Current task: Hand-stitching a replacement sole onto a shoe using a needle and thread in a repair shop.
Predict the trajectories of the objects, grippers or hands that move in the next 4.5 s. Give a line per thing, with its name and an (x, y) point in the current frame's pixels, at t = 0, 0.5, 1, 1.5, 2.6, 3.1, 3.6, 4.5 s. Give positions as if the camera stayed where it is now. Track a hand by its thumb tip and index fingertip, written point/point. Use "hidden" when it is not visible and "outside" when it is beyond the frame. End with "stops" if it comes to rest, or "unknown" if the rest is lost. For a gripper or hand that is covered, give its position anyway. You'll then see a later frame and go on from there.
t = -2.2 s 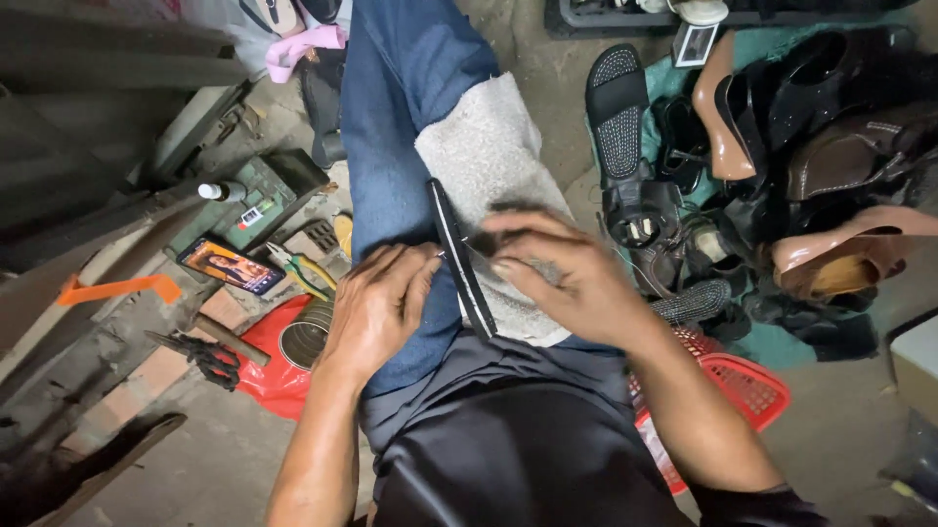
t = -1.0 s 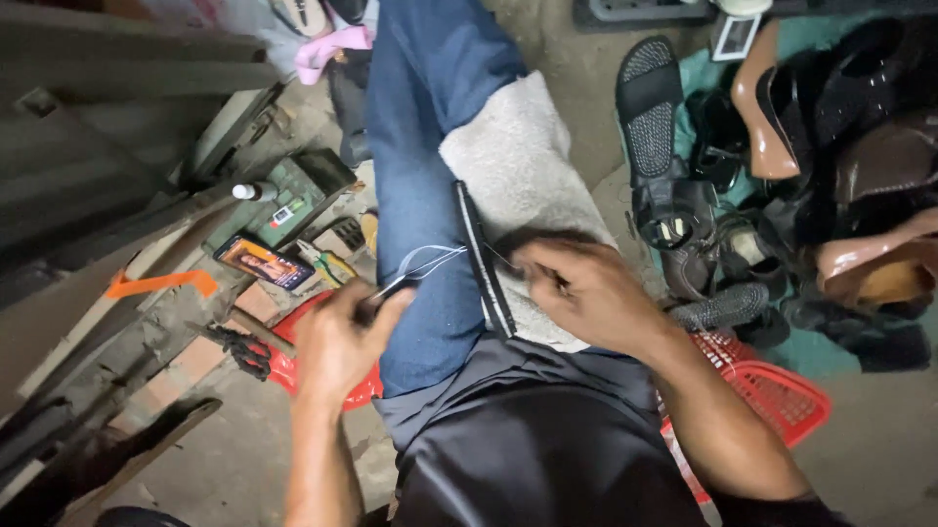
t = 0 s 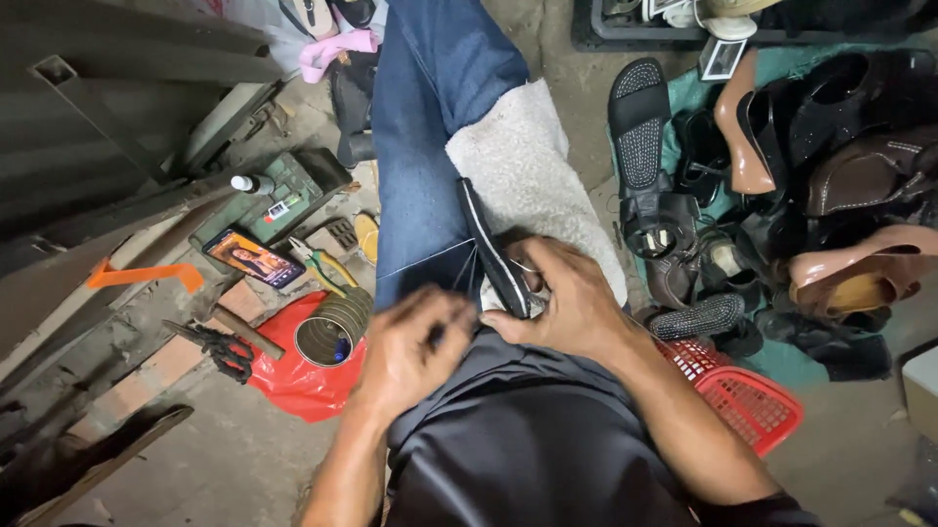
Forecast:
black sandal with white-stitched sole: (494, 250) (500, 250) (492, 251) (492, 251) (519, 229) (533, 221) (535, 220) (509, 239)
stitching awl: (437, 334) (444, 297) (421, 294) (400, 290) (492, 253) (487, 244) (487, 244) (480, 247)
white thread: (457, 252) (467, 248) (404, 273) (442, 251) (403, 271) (462, 244) (460, 250) (495, 238)
left hand: (471, 315)/(466, 331) (473, 292)/(463, 299) (229, 389)/(225, 401) (420, 273)/(413, 248) (494, 256)/(504, 231) (476, 275)/(492, 244) (483, 268)/(501, 239) (452, 268)/(486, 250)
right hand: (485, 323)/(507, 260) (498, 317)/(520, 260) (604, 209)/(621, 197) (518, 246)/(521, 247) (549, 286)/(550, 246) (557, 248)/(558, 248) (559, 247)/(563, 258) (517, 279)/(531, 248)

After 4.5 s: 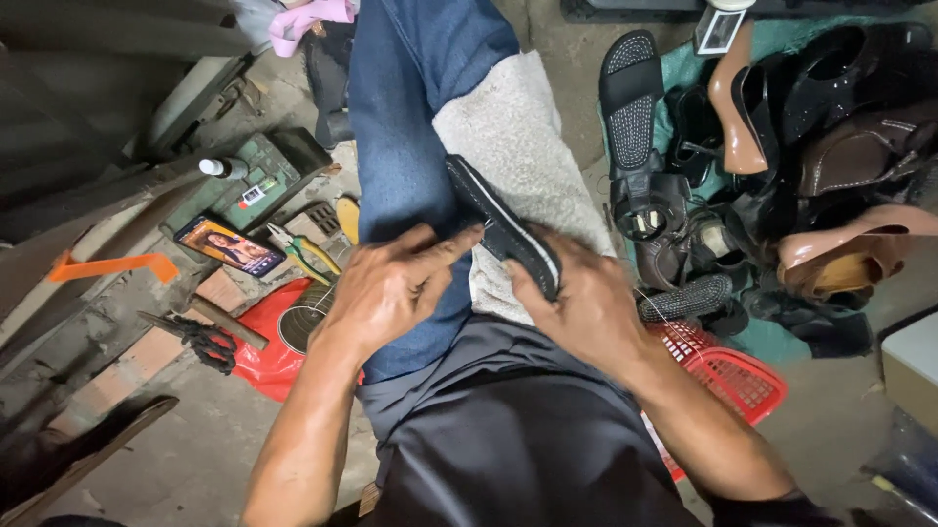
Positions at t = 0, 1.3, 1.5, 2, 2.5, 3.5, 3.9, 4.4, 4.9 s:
black sandal with white-stitched sole: (503, 227) (490, 239) (494, 239) (478, 238) (478, 224) (496, 217) (497, 208) (495, 207) (490, 206)
stitching awl: (472, 236) (461, 235) (464, 240) (369, 269) (433, 237) (441, 234) (459, 217) (313, 304) (375, 275)
white thread: (488, 225) hidden hidden (418, 240) (456, 216) (460, 223) (472, 204) (407, 245) (435, 227)
left hand: (444, 258)/(479, 239) (455, 251)/(462, 239) (470, 256)/(462, 242) (381, 277)/(359, 260) (450, 235)/(459, 236) (443, 241)/(429, 267) (474, 223)/(468, 208) (330, 310)/(319, 333) (270, 379)/(270, 386)
right hand: (511, 269)/(525, 236) (528, 241)/(503, 214) (534, 257)/(506, 208) (515, 259)/(513, 258) (470, 291)/(482, 206) (502, 248)/(516, 230) (504, 238)/(521, 226) (502, 241)/(522, 225) (512, 286)/(540, 248)

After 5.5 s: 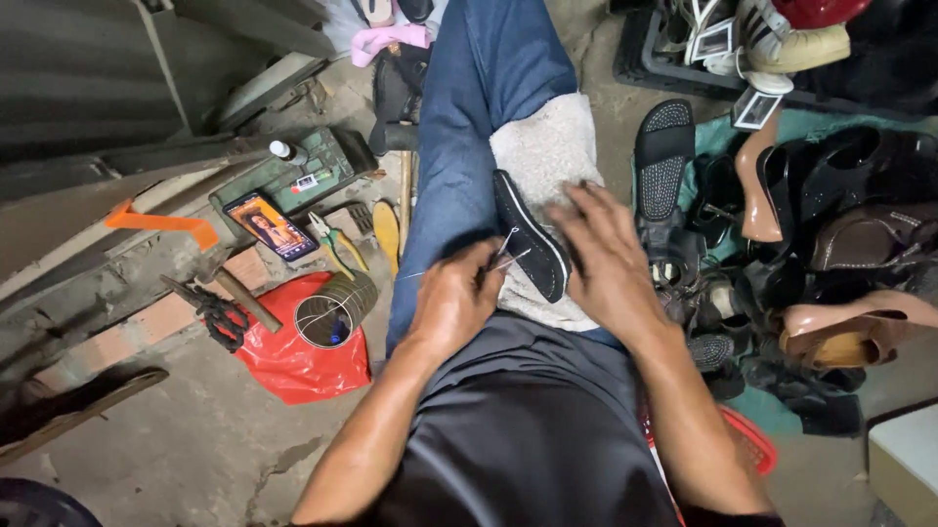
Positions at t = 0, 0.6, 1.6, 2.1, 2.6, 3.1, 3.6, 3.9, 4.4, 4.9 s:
black sandal with white-stitched sole: (531, 239) (551, 242) (572, 237) (570, 238) (542, 247) (515, 260) (515, 260) (517, 262) (532, 262) (532, 262)
stitching awl: (494, 263) (525, 268) (542, 249) (542, 249) (524, 256) (497, 254) (507, 259) stops
white thread: (507, 247) (434, 279) (444, 276) (444, 276) (488, 266) (529, 256) (535, 257) (526, 251) (532, 252) (533, 251)
left hand: (504, 269)/(505, 244) (521, 284)/(539, 253) (532, 277)/(553, 252) (529, 280)/(552, 259) (498, 273)/(533, 259) (476, 264)/(497, 259) (507, 262)/(507, 265) (509, 263)/(505, 269) (514, 274)/(511, 265) (512, 274)/(508, 263)
right hand: (570, 251)/(547, 213) (571, 309)/(568, 236) (597, 257)/(594, 263) (593, 260)/(592, 264) (542, 283)/(564, 263) (547, 303)/(557, 284) (566, 280)/(563, 279) (549, 282)/(536, 269) (557, 251)/(546, 245) (558, 256)/(546, 246)

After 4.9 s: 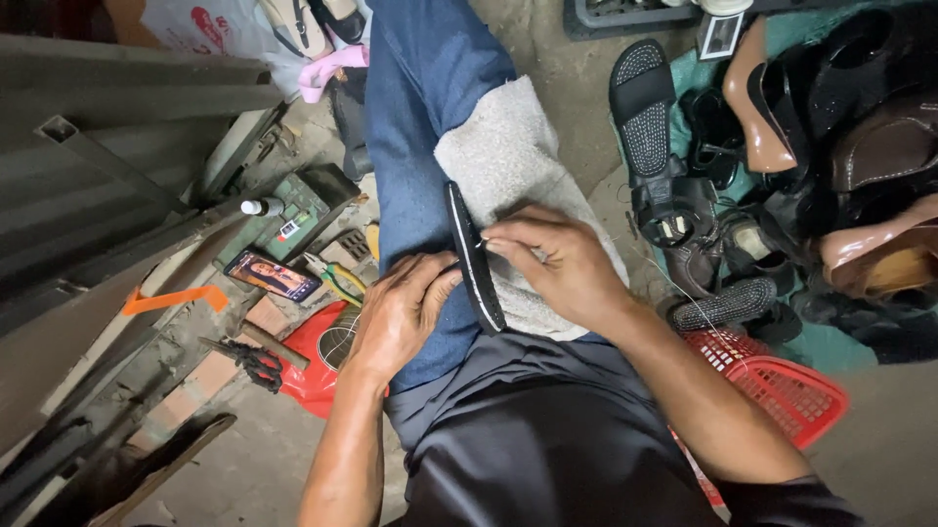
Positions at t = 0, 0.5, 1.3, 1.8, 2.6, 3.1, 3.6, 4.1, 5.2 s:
black sandal with white-stitched sole: (475, 258) (475, 258) (474, 241) (473, 235) (472, 239) (472, 239) (473, 232) (490, 225) (517, 210)
stitching awl: (457, 259) (424, 281) (420, 266) (436, 313) (373, 349) (411, 310) (453, 268) (478, 263) (491, 227)
white thread: (484, 243) (442, 266) (448, 245) (454, 263) (437, 281) (429, 258) (437, 231) (425, 234) (399, 234)
left hand: (459, 273)/(458, 260) (459, 291)/(416, 298) (437, 266)/(428, 225) (460, 290)/(454, 325) (400, 356)/(402, 345) (304, 400)/(307, 407) (463, 269)/(454, 237) (481, 262)/(491, 250) (481, 256)/(503, 225)
right hand: (499, 245)/(484, 238) (501, 250)/(481, 233) (496, 313)/(522, 266) (485, 298)/(540, 259) (518, 249)/(493, 213) (559, 216)/(574, 214) (492, 306)/(486, 207) (519, 287)/(558, 291) (539, 238)/(539, 234)

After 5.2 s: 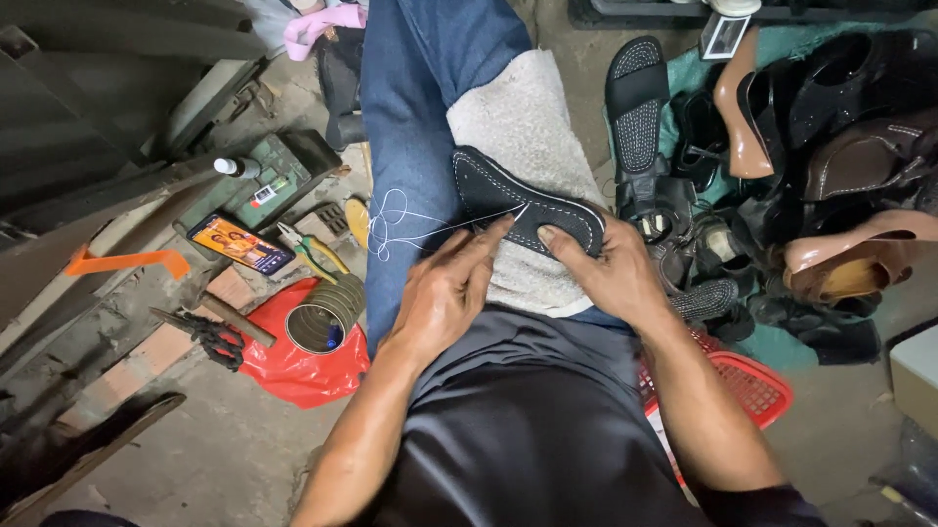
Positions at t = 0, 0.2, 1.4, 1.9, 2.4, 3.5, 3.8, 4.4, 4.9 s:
black sandal with white-stitched sole: (529, 208) (530, 206) (485, 233) (485, 233) (493, 244) (512, 239) (511, 239) (506, 216) (506, 210)
stitching awl: (504, 224) (507, 224) (461, 246) (458, 233) (474, 247) (458, 245) (462, 254) (452, 301) (447, 219)
white thread: (403, 225) (403, 225) (414, 220) (401, 203) (410, 221) (424, 213) (411, 216) (421, 214) (394, 204)
left hand: (491, 254)/(517, 223) (492, 252)/(518, 220) (440, 263)/(467, 249) (458, 241)/(459, 242) (468, 257)/(468, 254) (477, 248)/(481, 250) (465, 262)/(472, 265) (479, 285)/(473, 297) (459, 221)/(444, 211)
right hand: (549, 239)/(548, 235) (550, 241)/(548, 234) (523, 276)/(528, 259) (521, 259)/(506, 258) (527, 259)/(507, 225) (510, 315)/(512, 247) (500, 290)/(515, 219) (510, 267)/(547, 258) (521, 257)/(568, 267)

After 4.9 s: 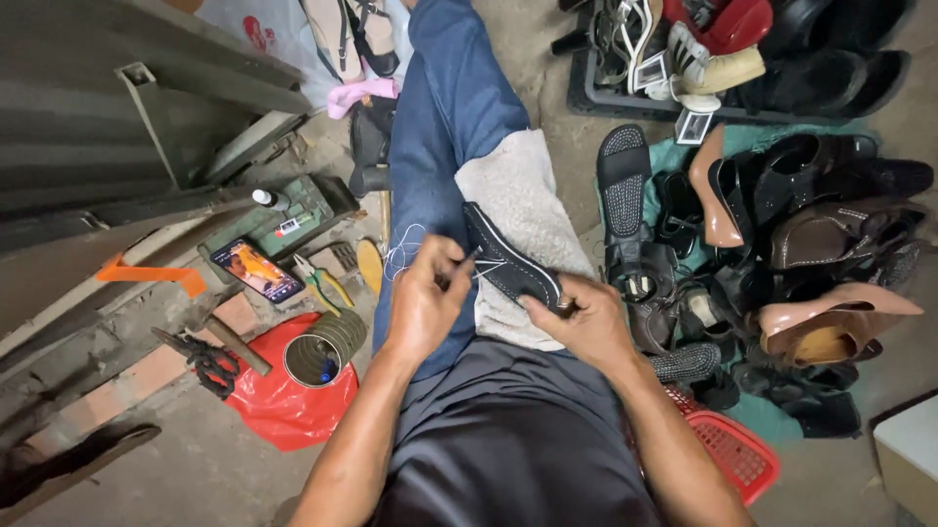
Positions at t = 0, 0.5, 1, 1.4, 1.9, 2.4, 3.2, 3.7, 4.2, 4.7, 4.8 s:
black sandal with white-stitched sole: (513, 262) (513, 259) (510, 257) (493, 259) (493, 259) (493, 259) (522, 255) (534, 250) (531, 253) (516, 259) (514, 261)
stitching awl: (457, 266) (485, 268) (294, 339) (353, 317) (456, 279) (482, 297) (514, 280) (519, 270) (517, 271) (506, 279) (507, 278)
white thread: (410, 249) (418, 253) (432, 278) (438, 274) (470, 273) (397, 302) (454, 284) stops
left hand: (467, 269)/(456, 259) (490, 279)/(497, 269) (299, 346)/(303, 351) (292, 383)/(281, 378) (463, 295)/(450, 257) (478, 308)/(493, 276) (509, 295)/(524, 271) (503, 302)/(525, 276) (501, 301)/(527, 274) (480, 299)/(514, 282) (483, 297)/(516, 277)
right hand: (522, 305)/(563, 318) (521, 306)/(560, 318) (523, 310)/(555, 312) (563, 285)/(571, 283) (530, 276)/(514, 242) (596, 264)/(601, 308) (541, 283)/(559, 292) (557, 271)/(559, 281) (558, 274)/(557, 281) (520, 303)/(538, 290) (517, 303)/(536, 290)

